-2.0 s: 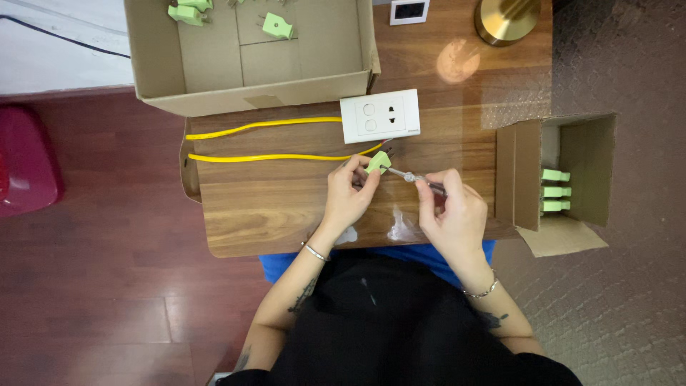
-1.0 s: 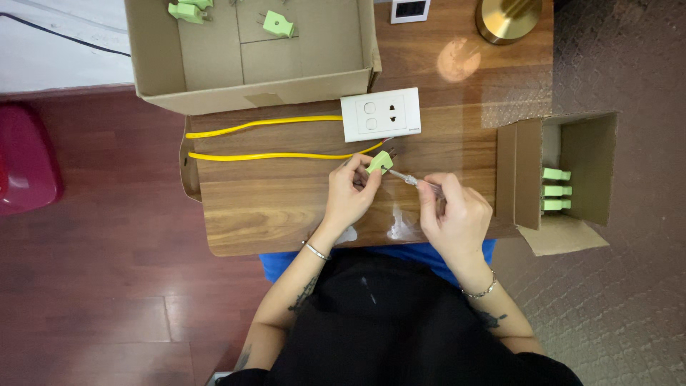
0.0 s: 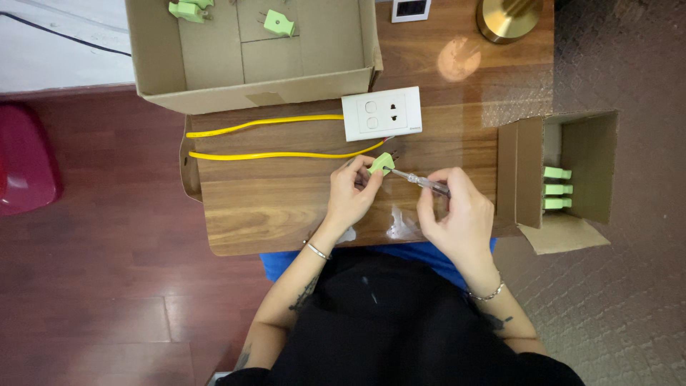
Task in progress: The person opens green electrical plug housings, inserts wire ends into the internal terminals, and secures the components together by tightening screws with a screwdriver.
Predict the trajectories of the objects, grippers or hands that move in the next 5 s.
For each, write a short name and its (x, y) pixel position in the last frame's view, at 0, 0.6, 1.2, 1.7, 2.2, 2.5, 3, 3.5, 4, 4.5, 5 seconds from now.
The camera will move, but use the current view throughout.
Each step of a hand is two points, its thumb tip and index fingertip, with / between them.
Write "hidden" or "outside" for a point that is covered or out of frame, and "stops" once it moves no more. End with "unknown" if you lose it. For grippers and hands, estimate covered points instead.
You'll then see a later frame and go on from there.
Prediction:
clear-handled tester screwdriver: (419, 181) (417, 180) (423, 181) (456, 139) (435, 133) (431, 129) (437, 137) stops
green electrical plug: (383, 164) (381, 166) (381, 164) (379, 165) (384, 169) (468, 177) hidden hidden hidden hidden hidden
left hand: (377, 172)/(377, 166) (375, 171)/(377, 167) (376, 171)/(377, 165) (372, 170)/(374, 164) (383, 180)/(385, 167) (465, 177)/(462, 170) (581, 169)/(604, 169) (544, 167)/(545, 165) (557, 172)/(551, 176) (550, 173)/(548, 177) (555, 168)/(555, 176)
right hand: (424, 191)/(429, 183) (421, 185)/(430, 183) (425, 185)/(433, 183) (454, 153)/(467, 158) (433, 150)/(444, 150) (428, 153)/(441, 145) (431, 153)/(444, 151) (436, 150)/(448, 150) stops

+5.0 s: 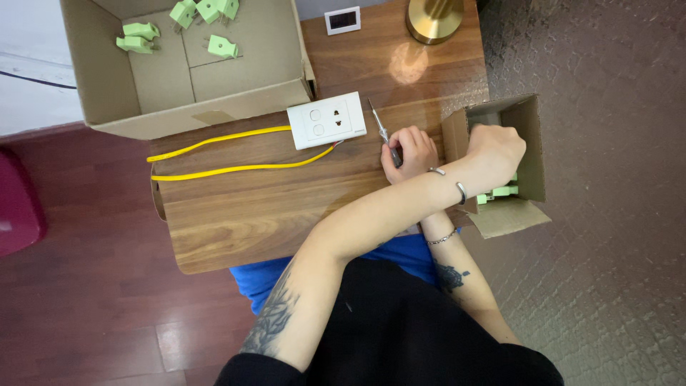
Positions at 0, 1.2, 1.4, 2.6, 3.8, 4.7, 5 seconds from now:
clear-handled tester screwdriver: (384, 134) (383, 136) (372, 115) (381, 134) stops
green electrical plug body: (227, 6) (227, 6) (227, 6) outside (334, 173) stops
left hand: (503, 154)/(504, 162) (509, 155)/(522, 155) (443, 127)/(459, 122) (237, 11)/(228, 6) (338, 183)/(324, 168) stops

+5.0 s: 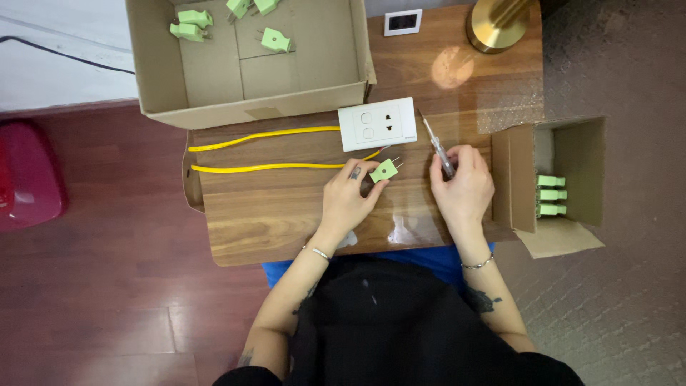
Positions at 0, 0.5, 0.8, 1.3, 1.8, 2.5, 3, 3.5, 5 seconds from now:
clear-handled tester screwdriver: (437, 145) (445, 157) (412, 163) (400, 160) (394, 164) (393, 173) (393, 166) (394, 179) (396, 171)
right hand: (437, 160)/(450, 159) (435, 155)/(448, 152) (400, 165)/(412, 158) (388, 161)/(398, 153) (378, 165)/(386, 159) (390, 170)/(377, 169) (392, 166)/(384, 163) (376, 190)/(386, 170) (377, 181)/(384, 155)

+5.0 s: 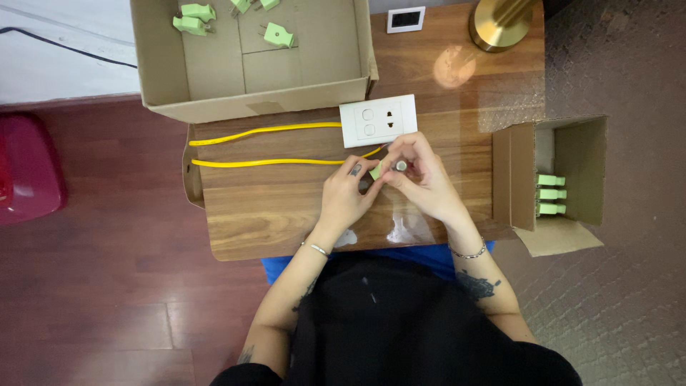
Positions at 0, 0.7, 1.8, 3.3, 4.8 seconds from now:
clear-handled tester screwdriver: (398, 166) (388, 162) (397, 170) (405, 158) (440, 126)
right hand: (379, 176)/(387, 150) (392, 166)/(374, 152) (379, 179)/(389, 160) (400, 161)/(398, 144) (420, 164)/(419, 160)

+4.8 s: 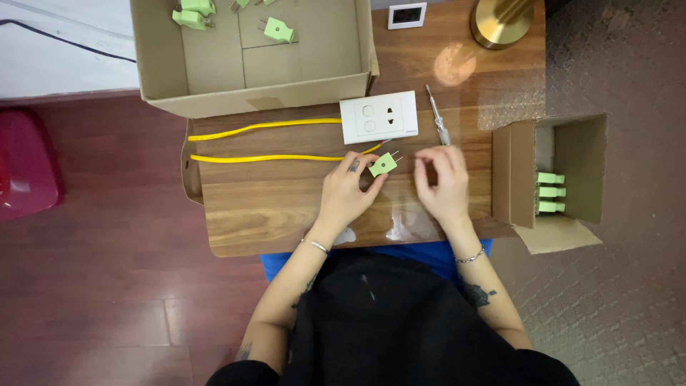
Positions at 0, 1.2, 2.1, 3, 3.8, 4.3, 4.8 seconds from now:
green electrical plug body: (383, 164) (382, 173) (379, 177) stops
left hand: (383, 177)/(377, 161) (382, 187)/(378, 168) (377, 190)/(376, 171) stops
right hand: (419, 160)/(418, 156) (410, 160)/(407, 155) (385, 186)/(388, 168) (388, 186)/(390, 167) (401, 166)/(398, 160) (402, 164)/(393, 162) (403, 163)/(399, 159)

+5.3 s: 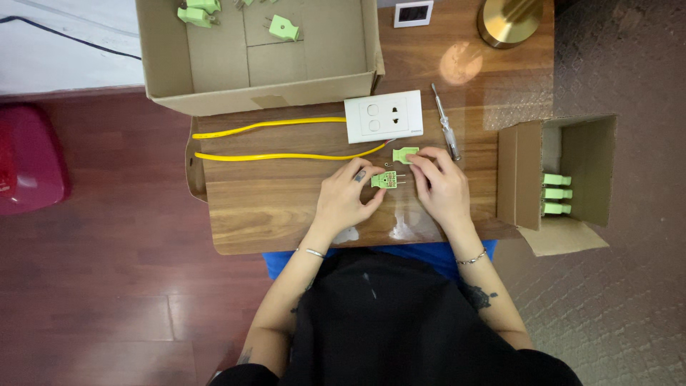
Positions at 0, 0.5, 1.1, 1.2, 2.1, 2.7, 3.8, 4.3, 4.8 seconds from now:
metal plug prong: (400, 182) (400, 183) (400, 182) (400, 182) (400, 182) (401, 182) (399, 181) (401, 173) (404, 169)
right hand: (413, 164)/(409, 160) (413, 164)/(409, 157) (404, 175)/(403, 175) (404, 175)/(403, 175) (405, 174)/(405, 174) (412, 169)/(412, 169) (401, 184)/(401, 181) (407, 177)/(408, 176) (409, 172)/(409, 171)

